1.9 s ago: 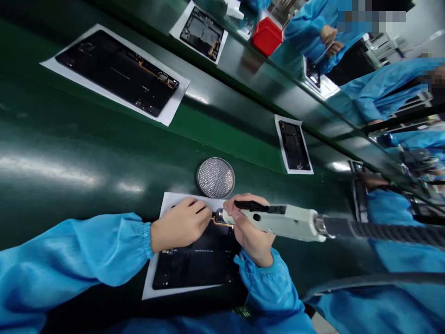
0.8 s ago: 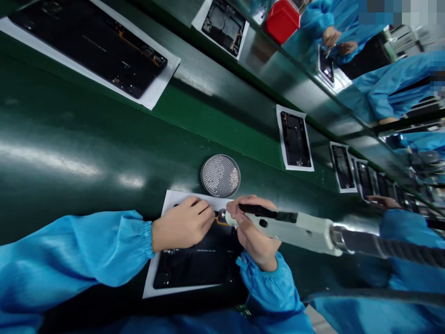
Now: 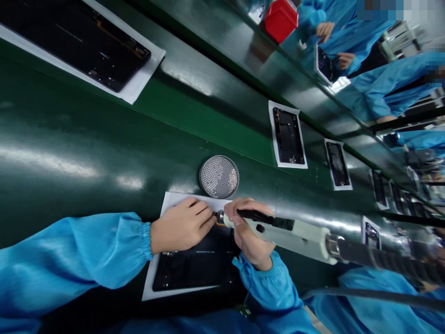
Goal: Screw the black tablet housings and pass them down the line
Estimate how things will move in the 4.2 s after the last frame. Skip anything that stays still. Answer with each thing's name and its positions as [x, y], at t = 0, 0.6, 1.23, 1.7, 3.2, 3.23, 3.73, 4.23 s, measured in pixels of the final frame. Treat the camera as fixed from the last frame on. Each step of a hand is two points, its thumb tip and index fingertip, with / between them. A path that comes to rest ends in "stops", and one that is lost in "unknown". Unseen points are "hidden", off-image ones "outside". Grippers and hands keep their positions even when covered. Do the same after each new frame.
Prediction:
white electric screwdriver: [281, 234] [284, 188] [280, 187] [307, 230] [397, 232] [402, 235] outside [377, 206]
black tablet housing on white sheet: [195, 254] [195, 254] [195, 254] [195, 254] [202, 246] [201, 244] [197, 232] [171, 73]
left hand: [211, 225]/[213, 218] [210, 224]/[211, 219] [208, 227]/[212, 219] [207, 226]/[208, 220] [195, 205]/[199, 208] [194, 204]/[198, 207] [191, 199]/[198, 199] [209, 95]/[206, 86]
right hand: [236, 216]/[243, 209] [241, 179]/[248, 171] [238, 178]/[244, 172] [250, 209]/[262, 198] [318, 201]/[335, 192] [321, 201]/[338, 193] [397, 215]/[413, 216] [350, 182]/[358, 179]

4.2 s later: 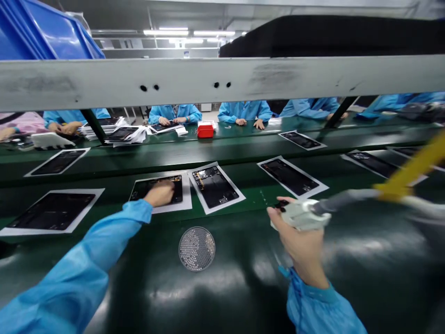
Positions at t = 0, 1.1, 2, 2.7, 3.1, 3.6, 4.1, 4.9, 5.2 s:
white electric screwdriver: [302, 215] [400, 222] [211, 231] [211, 227] [213, 230] [224, 272] [222, 274] stops
black tablet housing on white sheet: [157, 191] [136, 196] stops
black tablet housing on white sheet: [214, 186] [244, 215] outside outside stops
left hand: [178, 192]/[176, 188] [218, 216]/[216, 209] [188, 317]/[191, 315] [194, 319]/[192, 321] [195, 312]/[193, 320] [190, 292]/[193, 299] [206, 292]/[206, 295] [204, 307]/[202, 308] [203, 306]/[201, 309]
right hand: [268, 208]/[279, 200] [344, 210]/[360, 208] [198, 239]/[199, 222] [198, 234]/[197, 225] [202, 236]/[199, 223] [205, 274]/[204, 260] [203, 277]/[202, 264] [203, 280]/[203, 266] [203, 283]/[200, 267]

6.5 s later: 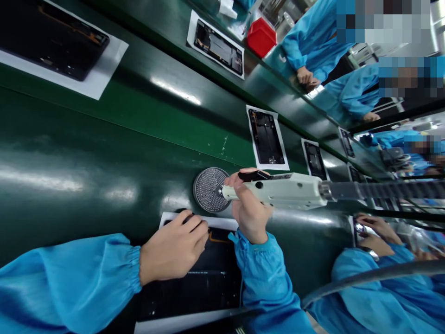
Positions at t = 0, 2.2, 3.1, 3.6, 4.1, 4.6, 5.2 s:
white electric screwdriver: [277, 190] [280, 246] [442, 272] [425, 263] [359, 211] [362, 212] [353, 198]
black tablet housing on white sheet: [191, 275] [191, 275] [218, 278] [198, 146] [174, 54] stops
black tablet housing on white sheet: [267, 137] [267, 137] [267, 137] [267, 137] [234, 119] [234, 111] [267, 157]
left hand: [206, 244]/[206, 233] [199, 230]/[198, 231] [191, 220]/[196, 220] [175, 63]/[169, 80] [199, 141]/[197, 136] [211, 119]/[206, 117] [238, 155]/[230, 129]
right hand: [236, 181]/[242, 174] [238, 228]/[247, 217] [361, 230]/[381, 222] [414, 230]/[419, 234] [339, 193]/[341, 193] [346, 196]/[345, 192] [333, 195]/[322, 191]

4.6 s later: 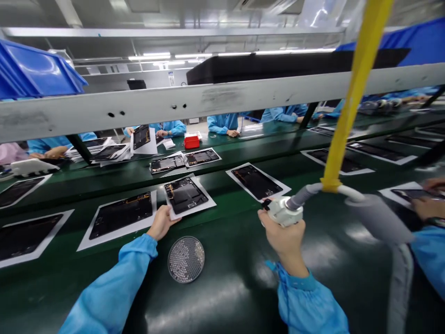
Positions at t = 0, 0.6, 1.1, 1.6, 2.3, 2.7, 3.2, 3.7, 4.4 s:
white electric screwdriver: [283, 212] [281, 202] [300, 211] [204, 229] [199, 233] [197, 234] [208, 267] [213, 268] [206, 269]
black tablet housing on white sheet: [186, 195] [215, 210] outside outside outside stops
left hand: [179, 206]/[178, 205] [196, 221]/[190, 205] outside/[187, 307] [178, 306]/[190, 299] [182, 306]/[187, 312] [183, 308]/[187, 311] [188, 306]/[191, 312] [196, 302]/[196, 307] [199, 321]/[199, 311]
right hand: [260, 208]/[266, 204] [262, 210]/[267, 209] [266, 213]/[274, 209] [188, 238]/[192, 227] [185, 243]/[187, 233] [187, 242]/[185, 231] [190, 277]/[189, 263] [190, 277]/[194, 262] [188, 282]/[187, 268]

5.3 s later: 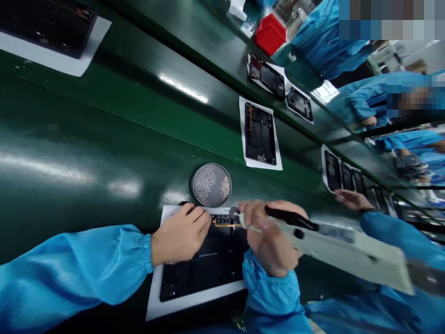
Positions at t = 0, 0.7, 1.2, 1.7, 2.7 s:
white electric screwdriver: [323, 244] [278, 188] [272, 186] [271, 188] [275, 234]
right hand: [257, 215]/[270, 206] [236, 178]/[248, 169] [233, 176]/[245, 168] [236, 177]/[247, 168] [232, 218]/[241, 208]

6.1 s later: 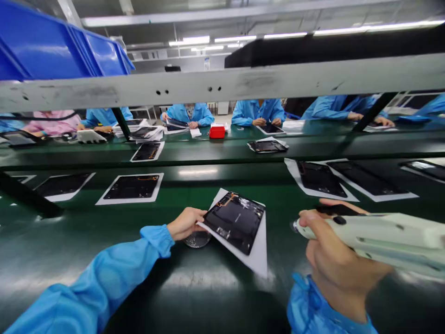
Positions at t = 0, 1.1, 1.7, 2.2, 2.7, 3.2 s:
white electric screwdriver: [372, 237] [248, 199] [215, 215] [209, 214] [207, 215] [221, 237]
black tablet housing on white sheet: [235, 221] [192, 332] [194, 312] stops
left hand: [209, 219]/[213, 214] [189, 272]/[189, 280] [178, 266]/[181, 272] [181, 269]/[184, 273] [182, 270]/[184, 272] [194, 264]/[196, 272]
right hand: [305, 208]/[323, 202] [231, 200]/[236, 190] [200, 217]/[202, 209] [197, 220]/[198, 212] [196, 220]/[197, 211] [203, 239]/[204, 231]

